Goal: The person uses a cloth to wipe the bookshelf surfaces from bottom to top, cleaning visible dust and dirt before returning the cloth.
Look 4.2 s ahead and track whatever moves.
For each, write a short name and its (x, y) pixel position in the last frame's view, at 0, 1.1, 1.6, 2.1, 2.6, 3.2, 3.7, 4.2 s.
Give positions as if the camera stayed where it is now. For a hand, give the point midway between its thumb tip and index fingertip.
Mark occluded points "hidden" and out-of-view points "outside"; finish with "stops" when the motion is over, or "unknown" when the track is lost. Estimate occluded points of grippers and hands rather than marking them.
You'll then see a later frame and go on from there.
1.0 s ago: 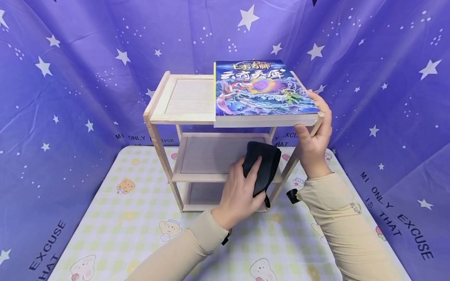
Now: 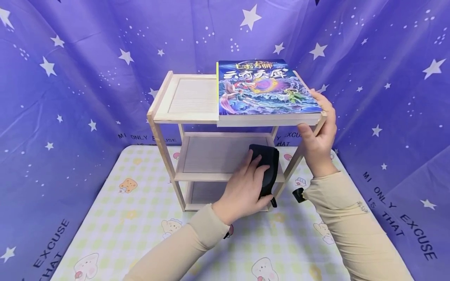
left hand: (274, 180) (262, 184) (262, 184) (261, 184) (265, 183) (275, 184) (270, 181) (261, 180)
right hand: (313, 108) (328, 96) (322, 97) stops

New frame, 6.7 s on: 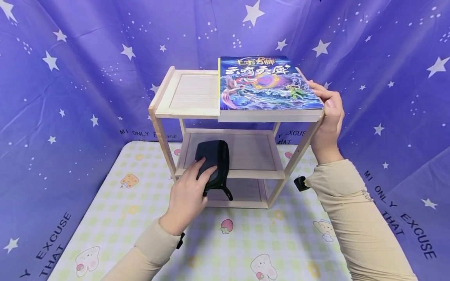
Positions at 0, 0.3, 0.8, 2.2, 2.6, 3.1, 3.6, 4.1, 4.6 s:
dark gray folded cloth: (212, 164) (208, 163) (200, 163) (204, 151) (209, 150) (220, 149) (229, 147) (240, 147) (251, 150)
left hand: (213, 178) (210, 178) (201, 176) (216, 157) (222, 155) (233, 155) (242, 153) (255, 155) (266, 159)

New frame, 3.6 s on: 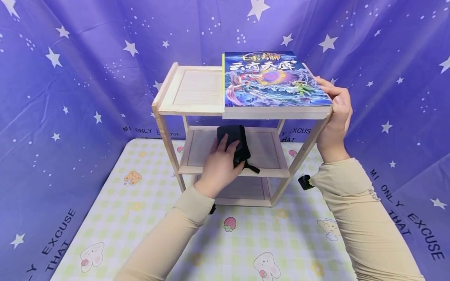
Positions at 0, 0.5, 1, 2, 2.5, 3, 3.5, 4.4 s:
dark gray folded cloth: (233, 145) (244, 145) (255, 148) (265, 156) (266, 163) (265, 166) (268, 169) (271, 167)
left hand: (246, 151) (259, 153) (271, 157) (277, 169) (279, 179) (276, 172) (284, 169) (289, 174)

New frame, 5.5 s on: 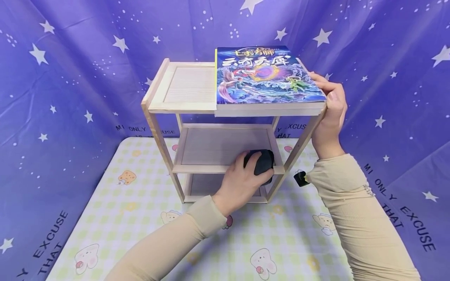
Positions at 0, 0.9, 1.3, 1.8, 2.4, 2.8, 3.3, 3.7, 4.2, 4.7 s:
dark gray folded cloth: (259, 165) (250, 165) (243, 165) (233, 166) (216, 166) (213, 165) (205, 166) (200, 166) (195, 168) (191, 171)
left hand: (272, 172) (263, 172) (257, 172) (247, 173) (229, 173) (226, 173) (218, 173) (212, 173) (208, 176) (204, 180)

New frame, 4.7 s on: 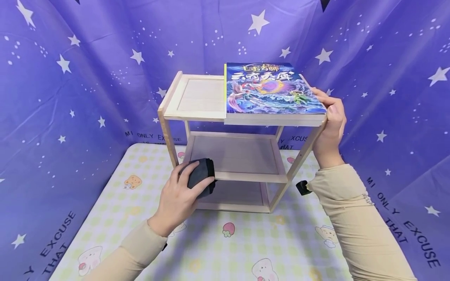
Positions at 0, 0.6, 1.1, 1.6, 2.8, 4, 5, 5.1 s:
dark gray folded cloth: (198, 176) (197, 169) (182, 145) (169, 90) (193, 92) (199, 80) (206, 84) (206, 84)
left hand: (210, 185) (210, 178) (201, 153) (195, 98) (214, 96) (214, 89) (213, 93) (212, 93)

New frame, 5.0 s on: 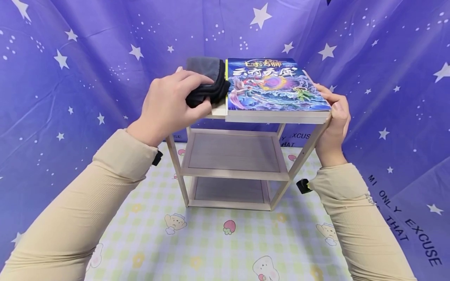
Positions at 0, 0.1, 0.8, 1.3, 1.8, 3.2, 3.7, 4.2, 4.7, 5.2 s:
dark gray folded cloth: (207, 80) (206, 81) (207, 80) (206, 75) (205, 75) (196, 97) (200, 105) stops
left hand: (214, 90) (213, 90) (214, 88) (213, 83) (213, 85) (196, 96) (213, 120) (220, 110) (228, 111) (222, 106)

